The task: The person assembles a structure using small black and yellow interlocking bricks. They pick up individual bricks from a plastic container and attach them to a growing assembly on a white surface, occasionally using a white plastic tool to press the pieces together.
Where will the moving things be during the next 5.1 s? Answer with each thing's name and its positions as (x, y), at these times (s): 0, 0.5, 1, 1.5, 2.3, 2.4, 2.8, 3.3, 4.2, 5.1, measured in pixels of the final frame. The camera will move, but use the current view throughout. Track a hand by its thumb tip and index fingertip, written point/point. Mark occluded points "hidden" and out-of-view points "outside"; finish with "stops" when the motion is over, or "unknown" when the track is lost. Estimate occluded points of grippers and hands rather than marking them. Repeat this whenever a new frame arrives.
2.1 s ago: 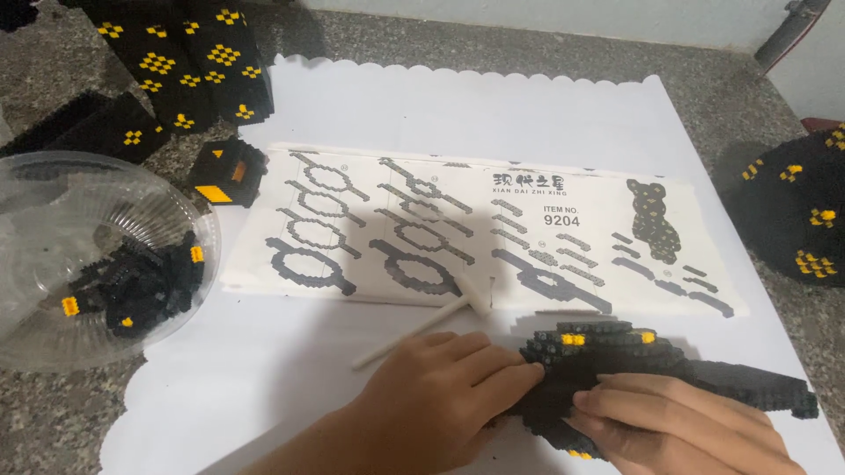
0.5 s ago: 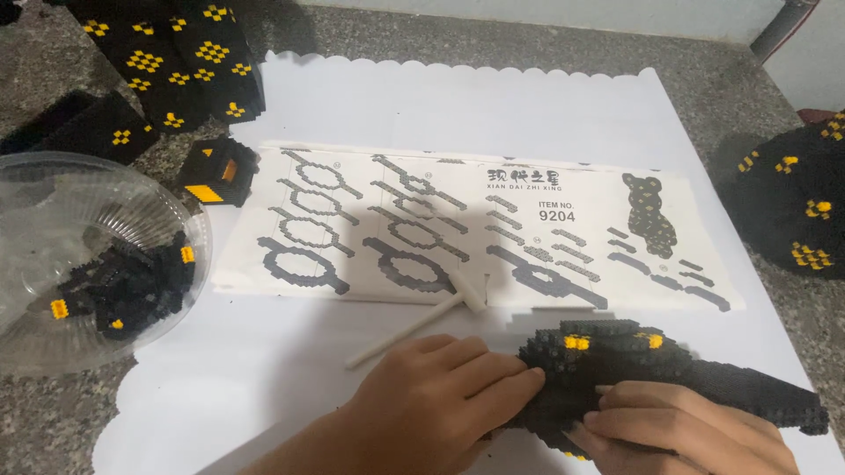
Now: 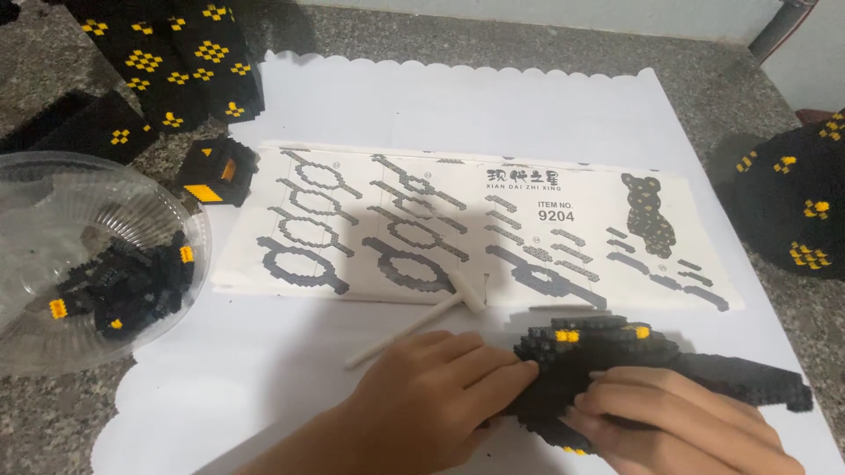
black and yellow brick assembly with long arms: (601, 375) (590, 374) (585, 380) (588, 383) (591, 382) (588, 381) (592, 383) (585, 374) (544, 395) (555, 400)
left hand: (513, 394)/(531, 374) (496, 397)/(525, 373) (517, 395)/(511, 383) (545, 408)/(544, 381) (538, 391)/(540, 389) (547, 384)/(530, 397) (558, 385)/(535, 385) (539, 365)/(525, 364) (529, 348)/(527, 316) (528, 346)/(532, 336)
right hand: (576, 436)/(576, 444) (576, 409)/(567, 413) (579, 408)/(564, 397) (574, 410)/(564, 384) (577, 400)/(561, 382) (568, 400)/(571, 371) (572, 399)/(564, 361) (592, 381)/(601, 287) (531, 403)/(515, 323) (551, 433)/(543, 311)

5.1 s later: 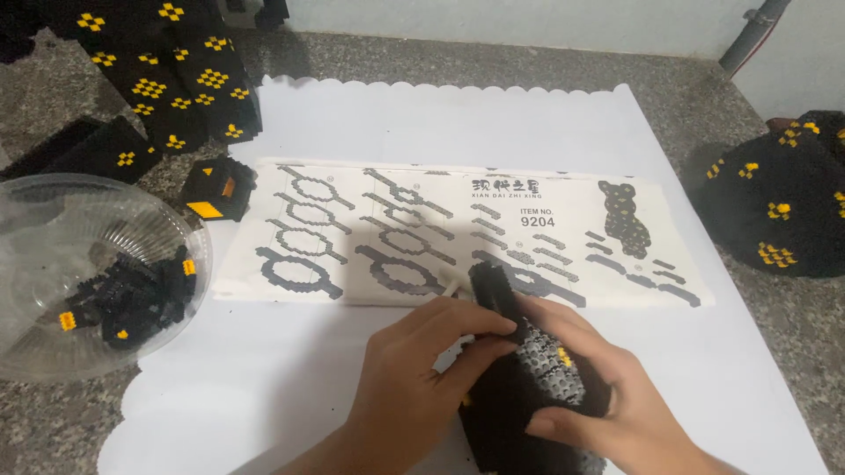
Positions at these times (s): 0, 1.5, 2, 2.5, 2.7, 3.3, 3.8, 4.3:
black and yellow brick assembly with long arms: (531, 389) (543, 393) (546, 397) stops
left hand: (504, 339)/(506, 329) (540, 375)/(540, 352) (539, 380)/(535, 356) (534, 380)/(530, 353) (534, 378)/(533, 355) (539, 387)/(536, 355) (537, 384)/(537, 353) (539, 377)/(536, 351)
right hand: (530, 422)/(521, 309) (559, 365)/(513, 297) stops

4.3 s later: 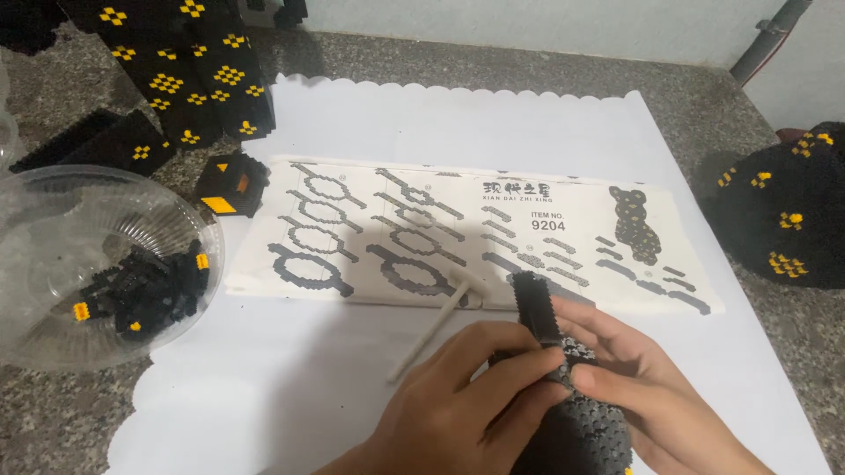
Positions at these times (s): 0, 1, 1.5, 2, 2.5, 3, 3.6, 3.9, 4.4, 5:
black and yellow brick assembly with long arms: (564, 400) (540, 405) (575, 409) (586, 408) (592, 410) (588, 404) (594, 408) (603, 408) (599, 407) (594, 404)
small white plastic hammer: (437, 322) (437, 322) (437, 322) (437, 322) (458, 293) (545, 352) (609, 398) (562, 391) (538, 388) (539, 408)
left hand: (557, 380)/(554, 355) (519, 340)/(540, 333) (529, 373)/(516, 350) (538, 373)/(508, 351) (444, 311)/(445, 293) (493, 358)/(523, 347) (508, 396)/(569, 382) (471, 420)/(541, 381) (449, 412)/(518, 369) (482, 438)/(527, 379)
right hand: (576, 374)/(542, 306) (569, 338)/(516, 310) (615, 324)/(561, 334) (587, 413)/(567, 353) (551, 426)/(534, 361) (534, 451)/(518, 341) (563, 469)/(558, 347) outside/(554, 359) (571, 465)/(558, 354) (569, 461)/(554, 356)

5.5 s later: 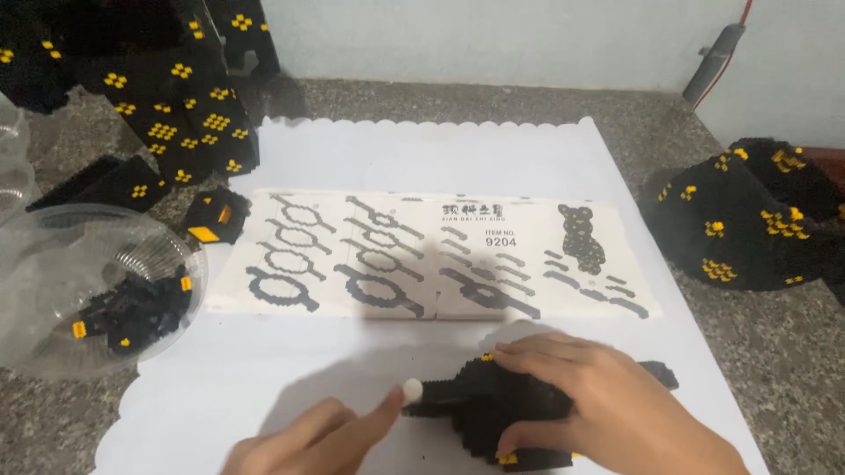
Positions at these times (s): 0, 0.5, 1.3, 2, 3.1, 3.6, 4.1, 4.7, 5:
black and yellow brick assembly with long arms: (523, 402) (522, 403) (522, 404) (524, 404) (522, 405) (517, 418) (505, 405) (484, 399) (483, 396)
small white plastic hammer: (399, 401) (434, 409) (467, 389) (483, 390) (355, 330) (372, 341) (358, 368) stops
left hand: (332, 438)/(397, 386) (367, 448)/(456, 392) (425, 451)/(472, 374) (413, 431)/(481, 377) (349, 368)/(354, 321) (376, 353)/(390, 357) (126, 307)/(144, 297) (114, 323)/(159, 300) (115, 329)/(156, 315)
right hand: (500, 455)/(493, 361) (497, 457)/(492, 365) (497, 456)/(484, 364) (496, 453)/(485, 381) (500, 462)/(494, 366) (486, 472)/(467, 394) (494, 434)/(466, 400) (512, 404)/(484, 395) (513, 387)/(488, 388)

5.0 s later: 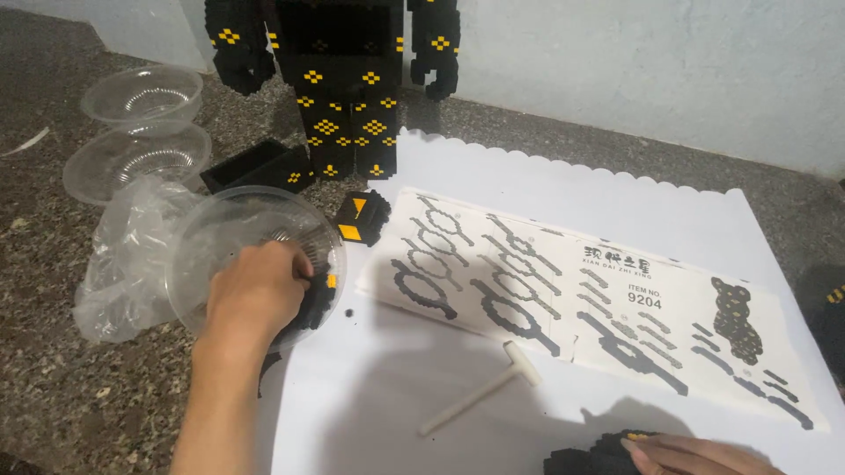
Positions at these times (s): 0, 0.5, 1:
left hand: (283, 285)/(311, 282) (298, 287)/(311, 288) (287, 265)/(308, 273)
right hand: (649, 461)/(623, 453) outside/(618, 444) outside/(617, 453)

